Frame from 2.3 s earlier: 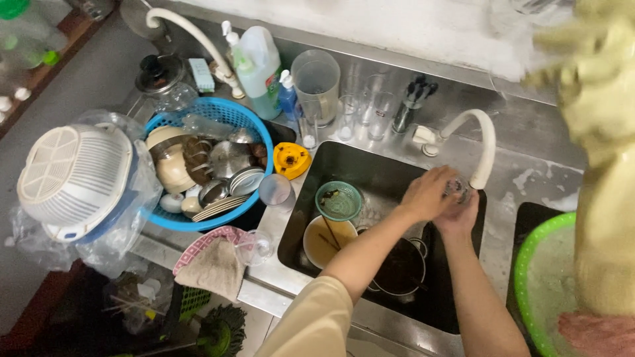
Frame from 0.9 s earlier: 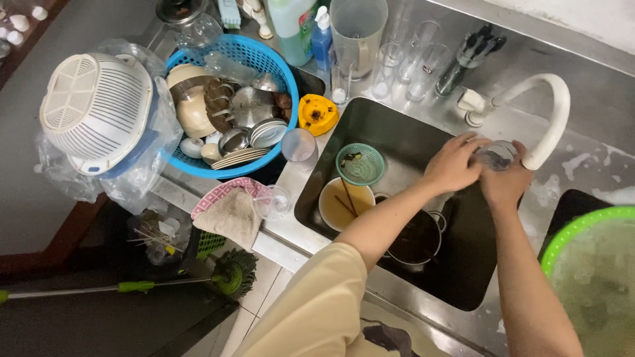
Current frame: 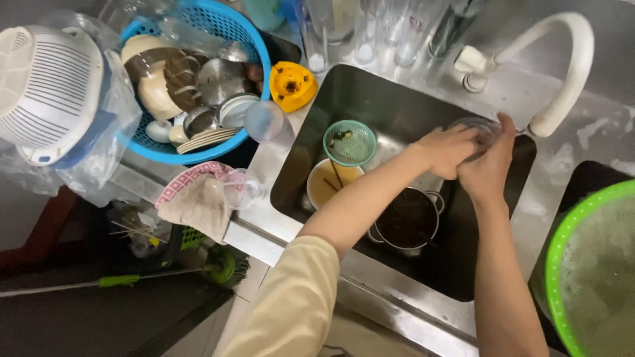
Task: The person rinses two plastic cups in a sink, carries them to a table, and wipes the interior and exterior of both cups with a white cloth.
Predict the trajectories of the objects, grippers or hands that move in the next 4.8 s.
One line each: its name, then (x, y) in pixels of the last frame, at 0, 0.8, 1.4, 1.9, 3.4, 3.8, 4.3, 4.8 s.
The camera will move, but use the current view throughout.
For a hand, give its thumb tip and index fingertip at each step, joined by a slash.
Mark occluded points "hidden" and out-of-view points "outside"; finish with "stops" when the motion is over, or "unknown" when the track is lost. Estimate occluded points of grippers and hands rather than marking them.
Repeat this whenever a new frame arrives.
clear plastic domed shaker lid: (474, 136) (470, 146) (470, 143) (482, 142) (434, 156) (406, 159) (276, 173) (191, 161)
left hand: (454, 172)/(471, 160) (438, 163)/(458, 155) (440, 173)/(481, 157) (440, 147)/(462, 122) (430, 178)/(420, 133) (396, 153)/(392, 145) (269, 181)/(254, 164) (155, 172)/(171, 129)
right hand: (448, 144)/(506, 115) (438, 149)/(492, 134) (446, 151)/(493, 130) (516, 133)/(491, 137) (463, 144)/(443, 144) (479, 144)/(437, 146) (321, 156)/(335, 116) (265, 150)/(280, 103)

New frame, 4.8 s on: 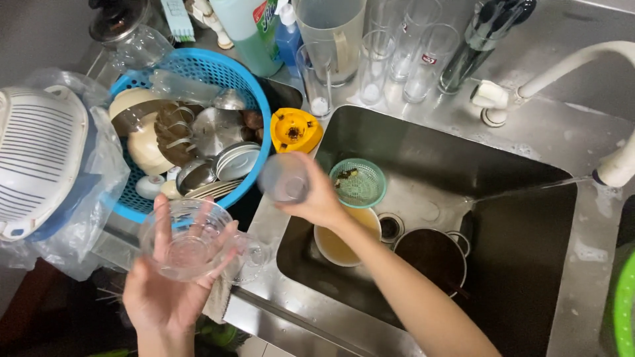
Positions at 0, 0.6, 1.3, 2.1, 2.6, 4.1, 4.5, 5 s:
clear plastic domed shaker lid: (189, 239) (258, 206) (235, 259) (240, 257) (236, 251) stops
tall clear plastic measuring cup: (286, 180) (521, 197) (494, 196) (512, 193) (502, 187) (525, 189) (519, 195) (515, 167)
left hand: (139, 265)/(164, 198) (271, 209)/(243, 188) (265, 272)/(232, 282) (273, 267)/(236, 258) (404, 244)/(405, 235) (475, 162)/(480, 157) (481, 166)/(496, 172) (449, 159)/(462, 165)
right hand: (276, 206)/(291, 152) (498, 196)/(553, 178) (490, 187)/(528, 188) (546, 187)/(507, 180) (521, 174)/(517, 175) (508, 190)/(568, 183) (559, 192)/(517, 182) (547, 147)/(529, 159)

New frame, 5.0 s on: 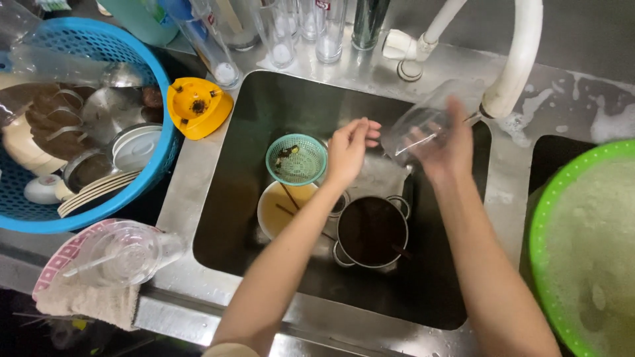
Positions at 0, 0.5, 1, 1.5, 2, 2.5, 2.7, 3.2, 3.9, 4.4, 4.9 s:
clear plastic domed shaker lid: (119, 254) (119, 254) (119, 254) (119, 254) (119, 254) (119, 254) (119, 254) (133, 248) (132, 276) (146, 236) (153, 165)
tall clear plastic measuring cup: (429, 122) (437, 141) (419, 127) (417, 143) (382, 160) (331, 178) (315, 185) (304, 189) (327, 189) (237, 177) (224, 168)
small clear plastic cup with white spoon: (151, 251) (151, 251) (151, 251) (151, 251) (151, 251) (151, 251) (151, 251) (158, 249) (157, 271) (177, 228) (109, 186)
left hand: (364, 121)/(379, 126) (402, 63)/(398, 36) (390, 43)/(400, 34) (394, 88)/(398, 52) (323, 189)/(325, 166) (199, 274)/(195, 272) (182, 280)/(89, 311) (186, 237)/(101, 269) (178, 263)/(106, 296) (179, 249)/(132, 243) (168, 178)/(203, 175)
right hand: (452, 96)/(444, 114) (430, 142)/(464, 124) (401, 132)/(443, 102) (442, 110)/(431, 119) (400, 146)/(371, 154) (353, 172)/(320, 176) (335, 167)/(309, 180) (318, 165)/(303, 183) (333, 166)/(326, 188) (213, 202)/(223, 127) (193, 183)/(189, 100)

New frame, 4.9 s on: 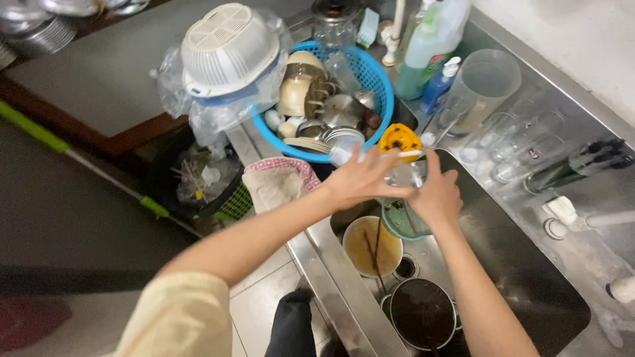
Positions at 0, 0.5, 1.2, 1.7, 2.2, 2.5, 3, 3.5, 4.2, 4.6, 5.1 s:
clear plastic domed shaker lid: (389, 167) (419, 171) (389, 176) (312, 210) (121, 289) outside outside outside hidden hidden hidden
tall clear plastic measuring cup: (415, 193) (437, 186) (424, 207) (471, 252) (272, 214) (136, 258) outside outside outside hidden hidden
small clear plastic cup with white spoon: (349, 156) (386, 143) (354, 164) (312, 193) (146, 289) outside outside outside outside hidden hidden
left hand: (380, 175)/(417, 192) (431, 188)/(434, 200) (381, 182)/(425, 195) (326, 231)/(297, 194) (164, 301)/(98, 296) outside outside outside unknown
right hand: (396, 188)/(428, 151) (419, 182)/(450, 147) (409, 194)/(440, 163) (429, 250)/(428, 215) (238, 214)/(268, 143) (123, 267)/(133, 196) outside outside outside unknown

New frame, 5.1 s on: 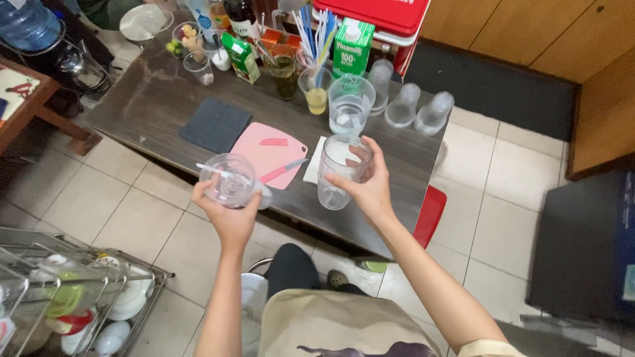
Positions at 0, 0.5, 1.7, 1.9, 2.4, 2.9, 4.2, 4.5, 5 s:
clear plastic domed shaker lid: (228, 179) (197, 133) (174, 106) stops
tall clear plastic measuring cup: (342, 173) (316, 141) (223, 103) stops
small clear plastic cup with white spoon: (249, 191) (220, 150) (195, 122) stops
white cloth: (322, 162) (322, 162) (322, 162) (322, 162) (326, 165) (340, 165) (212, 150) (209, 159) (186, 156)
left hand: (260, 192)/(211, 183) (225, 145)/(176, 133) (190, 118)/(144, 93) (195, 122)/(144, 94) (164, 139)/(131, 141) (240, 164)/(240, 166) (204, 141)/(220, 139) (206, 149)/(227, 137) (191, 140)/(210, 127)
right hand: (326, 178)/(365, 138) (295, 150)/(330, 108) (211, 119)/(230, 87) (211, 123)/(233, 89) (319, 159)/(332, 147) (332, 162)/(341, 155) (244, 172)/(245, 151) (201, 163)/(204, 146) (211, 118)/(242, 81)

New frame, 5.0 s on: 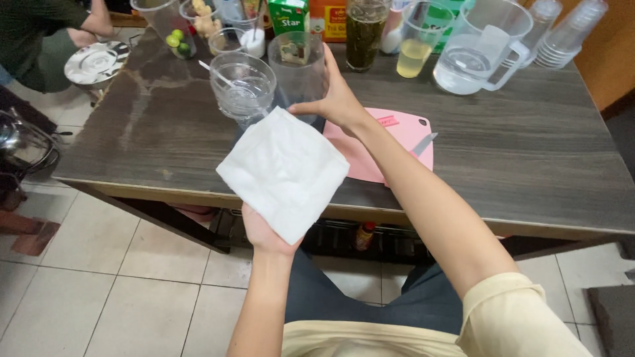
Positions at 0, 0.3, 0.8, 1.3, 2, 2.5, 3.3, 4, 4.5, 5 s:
tall clear plastic measuring cup: (299, 75) (314, 70) (378, 132) (398, 152) (432, 136) (453, 161) (486, 148) (458, 150) (448, 175) (439, 172)
white cloth: (283, 174) (277, 179) (355, 168) (373, 155) (388, 167) (419, 173) (372, 164) (429, 156) (481, 187) (473, 165)
left hand: (287, 141)/(300, 117) (284, 136)/(295, 111) (336, 119)/(352, 92) (388, 143)/(376, 131) (390, 143)/(390, 147) (433, 163)/(418, 147) (325, 142)/(349, 125) (420, 179)/(429, 180) (445, 199)/(475, 189) (456, 185)/(460, 180)
right hand: (289, 108)/(324, 41) (298, 99)/(321, 62) (391, 165)/(392, 95) (400, 173)/(395, 113) (576, 85)/(469, 59) (513, 124)/(516, 117) (539, 116)/(527, 126) (512, 114)/(500, 119) (495, 121)/(491, 119) (532, 122)/(496, 99)

